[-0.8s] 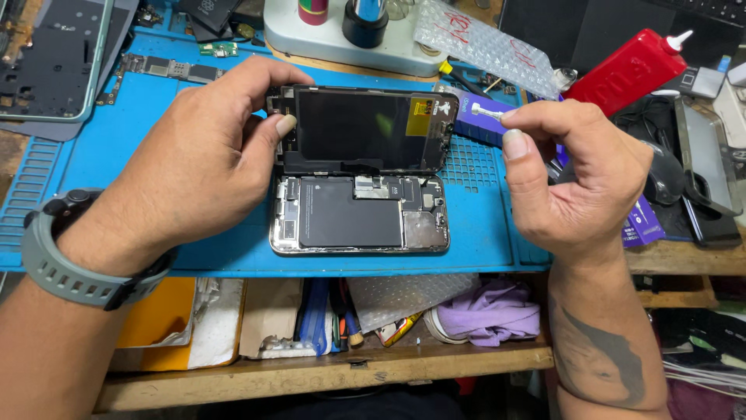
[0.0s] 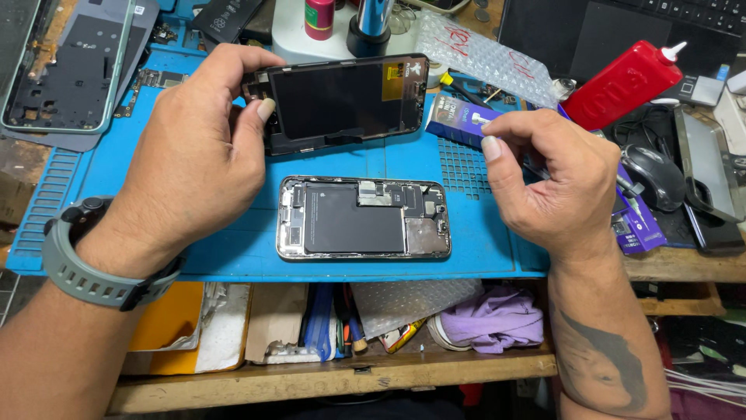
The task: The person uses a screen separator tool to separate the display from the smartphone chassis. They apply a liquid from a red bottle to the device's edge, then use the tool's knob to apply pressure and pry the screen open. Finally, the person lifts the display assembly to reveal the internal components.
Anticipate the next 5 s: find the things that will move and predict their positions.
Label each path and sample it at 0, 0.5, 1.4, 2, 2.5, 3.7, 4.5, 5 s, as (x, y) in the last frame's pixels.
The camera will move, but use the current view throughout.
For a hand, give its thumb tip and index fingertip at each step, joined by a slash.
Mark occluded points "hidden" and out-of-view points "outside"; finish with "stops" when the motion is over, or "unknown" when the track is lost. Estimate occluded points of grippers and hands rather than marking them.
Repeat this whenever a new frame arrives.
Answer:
black phone display assembly: (336, 104) (327, 98) (325, 90) (322, 77) (326, 78) (327, 84) stops
left hand: (263, 105)/(276, 63) (253, 96)/(267, 55) (250, 92)/(262, 55) (247, 87)/(250, 43) (251, 91)/(258, 47) (251, 92)/(261, 52) stops
right hand: (493, 139)/(498, 129) (402, 272)/(394, 164) (408, 273)/(438, 146) (438, 209)/(443, 165) (467, 202)/(439, 185) (466, 202)/(440, 187) (463, 206)/(440, 192) (455, 198)/(438, 170)

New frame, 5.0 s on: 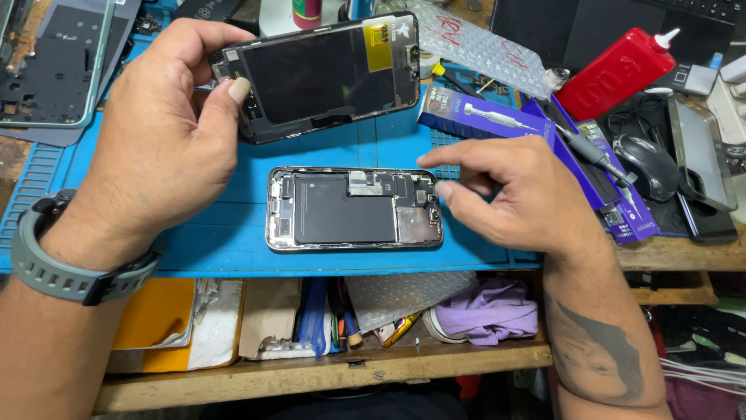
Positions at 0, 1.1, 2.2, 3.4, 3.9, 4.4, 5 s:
black phone display assembly: (317, 77) (310, 74) (359, 43) (354, 52) stops
purple screwdriver box: (614, 187) (614, 187) (614, 187) (625, 181) (728, 224) (402, 285) (325, 261)
left hand: (238, 86)/(248, 45) (233, 80)/(242, 35) (268, 27)/(280, 0) (248, 27)/outside (371, 153)/(321, 24) (387, 214)/(366, 200) (444, 357)/(434, 257)
right hand: (449, 191)/(431, 162) (443, 185)/(431, 169) (641, 188)/(652, 172) (618, 215)/(658, 194) (726, 284)/outside (456, 418)/(442, 274) (481, 366)/(428, 291)

